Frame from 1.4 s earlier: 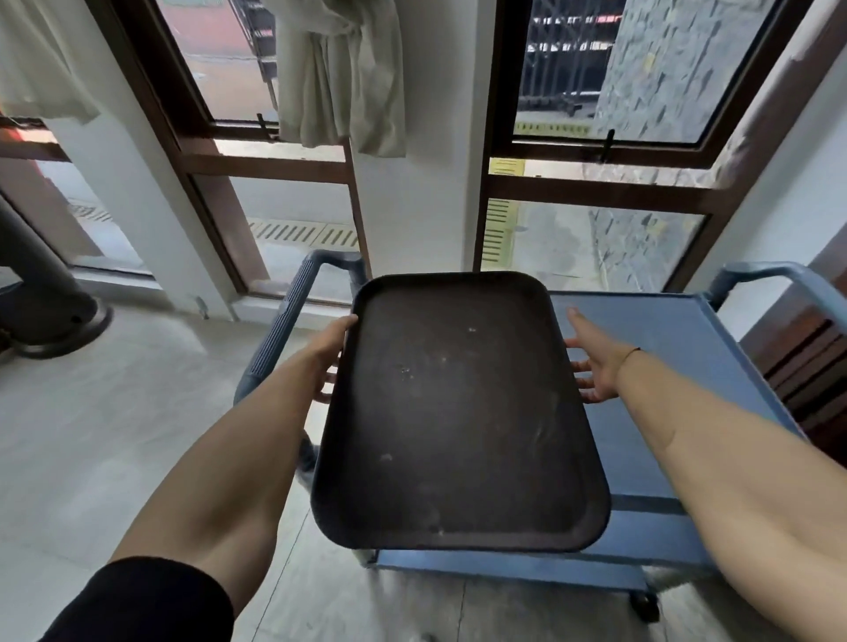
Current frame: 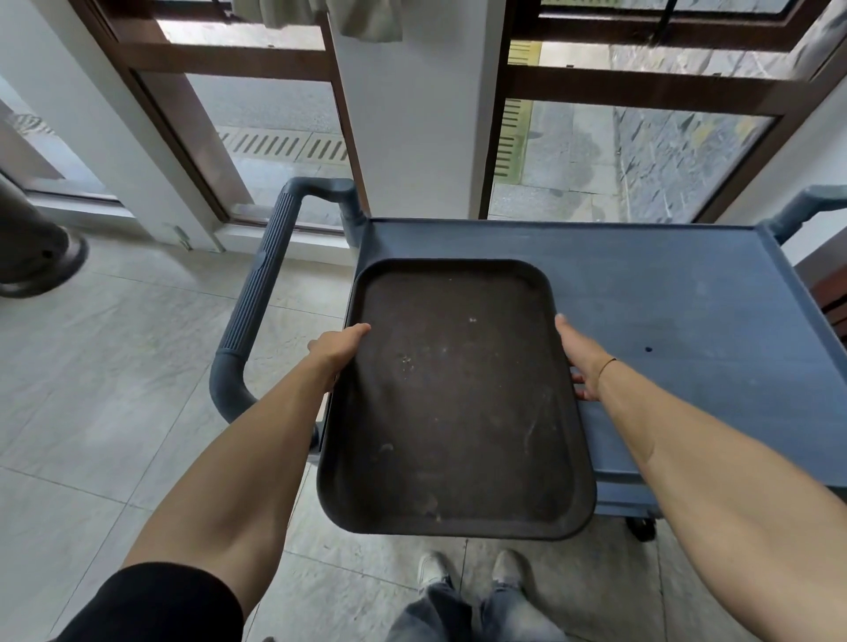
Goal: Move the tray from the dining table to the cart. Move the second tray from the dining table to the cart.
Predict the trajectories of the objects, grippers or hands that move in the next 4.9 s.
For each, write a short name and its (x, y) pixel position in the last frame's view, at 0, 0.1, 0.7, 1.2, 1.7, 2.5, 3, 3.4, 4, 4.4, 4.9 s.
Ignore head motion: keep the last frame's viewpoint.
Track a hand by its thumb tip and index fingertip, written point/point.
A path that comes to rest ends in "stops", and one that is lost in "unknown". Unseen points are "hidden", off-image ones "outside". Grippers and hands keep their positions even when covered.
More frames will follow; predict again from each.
left hand: (366, 323)/(349, 343) (364, 324)/(349, 344) (346, 303)/(312, 281) (263, 369)/(206, 348) outside unknown
right hand: (554, 314)/(539, 350) (551, 316)/(548, 350) (492, 272)/(509, 247) (425, 281)/(428, 239) (177, 469)/(172, 395) unknown

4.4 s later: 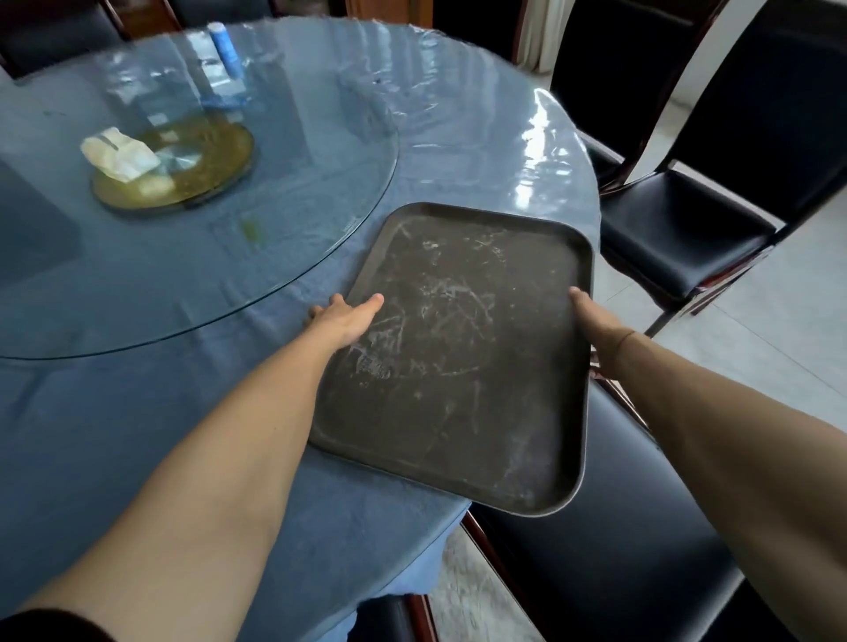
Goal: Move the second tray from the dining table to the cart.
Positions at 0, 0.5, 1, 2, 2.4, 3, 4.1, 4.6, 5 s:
dark serving tray with white smudges: (466, 344) (477, 347) (504, 343) hidden hidden hidden hidden hidden hidden
left hand: (377, 295)/(331, 298) (358, 274)/(343, 314) (274, 171)/(296, 292) unknown
right hand: (566, 286)/(565, 320) (611, 256)/(585, 304) outside/(739, 286) unknown

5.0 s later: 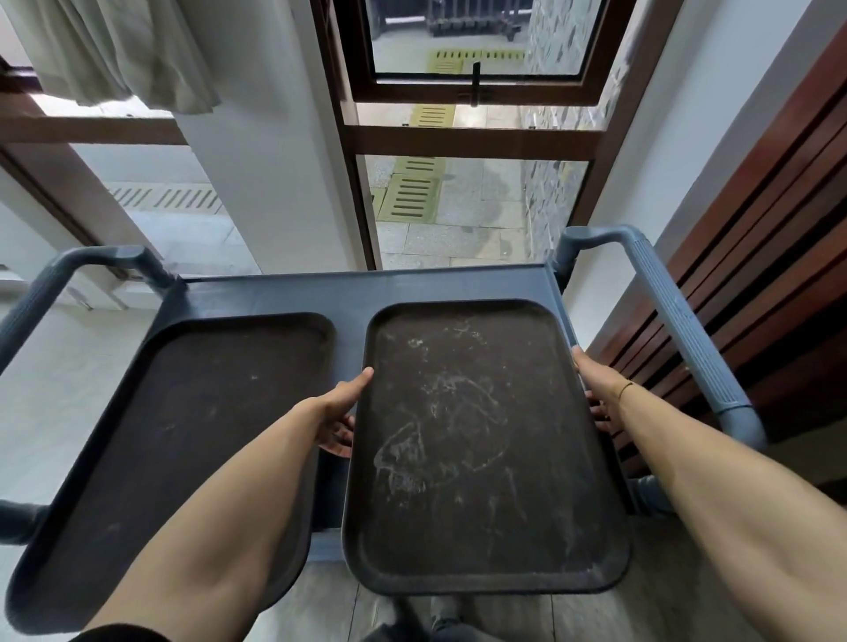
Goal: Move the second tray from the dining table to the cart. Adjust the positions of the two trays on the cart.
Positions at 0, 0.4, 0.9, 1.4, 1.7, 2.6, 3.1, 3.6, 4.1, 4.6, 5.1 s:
dark brown serving tray: (196, 450) (196, 450) (196, 450) (196, 450) (196, 450) (179, 461) (188, 425) (201, 389) (212, 379) (207, 379) (218, 393)
left hand: (373, 368)/(363, 399) (369, 363)/(360, 396) (296, 396)/(283, 380) (147, 474)/(149, 432) (128, 514)/(146, 464) (109, 627)/(146, 523) (116, 581)/(154, 487) (145, 523)/(171, 452) (154, 510)/(178, 446) (138, 549)/(170, 470) (139, 542)/(169, 489)
right hand: (572, 343)/(568, 383) (567, 341)/(574, 365) (453, 333)/(473, 322) (258, 413)/(289, 380) (203, 488)/(243, 443) (164, 631)/(177, 535) (169, 581)/(186, 499) (185, 521)/(192, 460) (201, 508)/(204, 454) (187, 559)/(209, 473) (231, 537)/(206, 489)

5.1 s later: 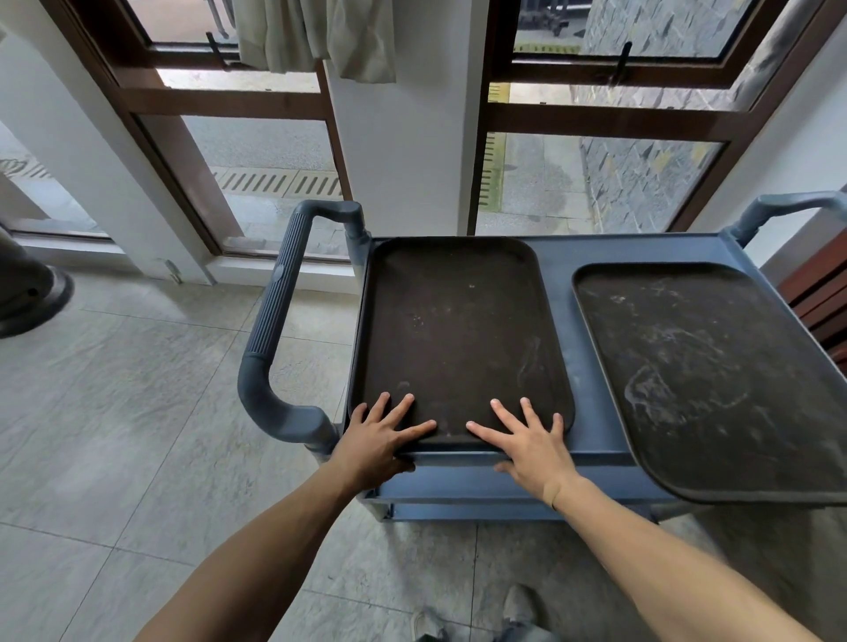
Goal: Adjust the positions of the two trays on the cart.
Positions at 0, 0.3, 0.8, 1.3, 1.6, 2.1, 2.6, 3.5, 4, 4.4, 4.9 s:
dark serving tray with white smudges: (701, 371) (701, 371) (701, 371) (701, 371) (701, 371) (701, 371) (698, 374) (680, 323) stops
left hand: (413, 461)/(433, 415) (411, 457)/(431, 420) (434, 467)/(423, 414) (498, 448)/(475, 385) (598, 447)/(563, 382) (728, 493)/(687, 411) (718, 522)/(705, 433) (693, 432)/(687, 370) (696, 435)/(682, 372) (727, 457)/(695, 394) (692, 462)/(699, 406)
right hand: (498, 460)/(471, 416) (500, 458)/(471, 422) (478, 473)/(478, 422) (565, 452)/(563, 390) (696, 464)/(676, 394) (836, 516)/(780, 433) (794, 514)/(763, 438) (759, 429)/(735, 379) (750, 432)/(727, 378) (781, 470)/(744, 399) (780, 465)/(744, 406)

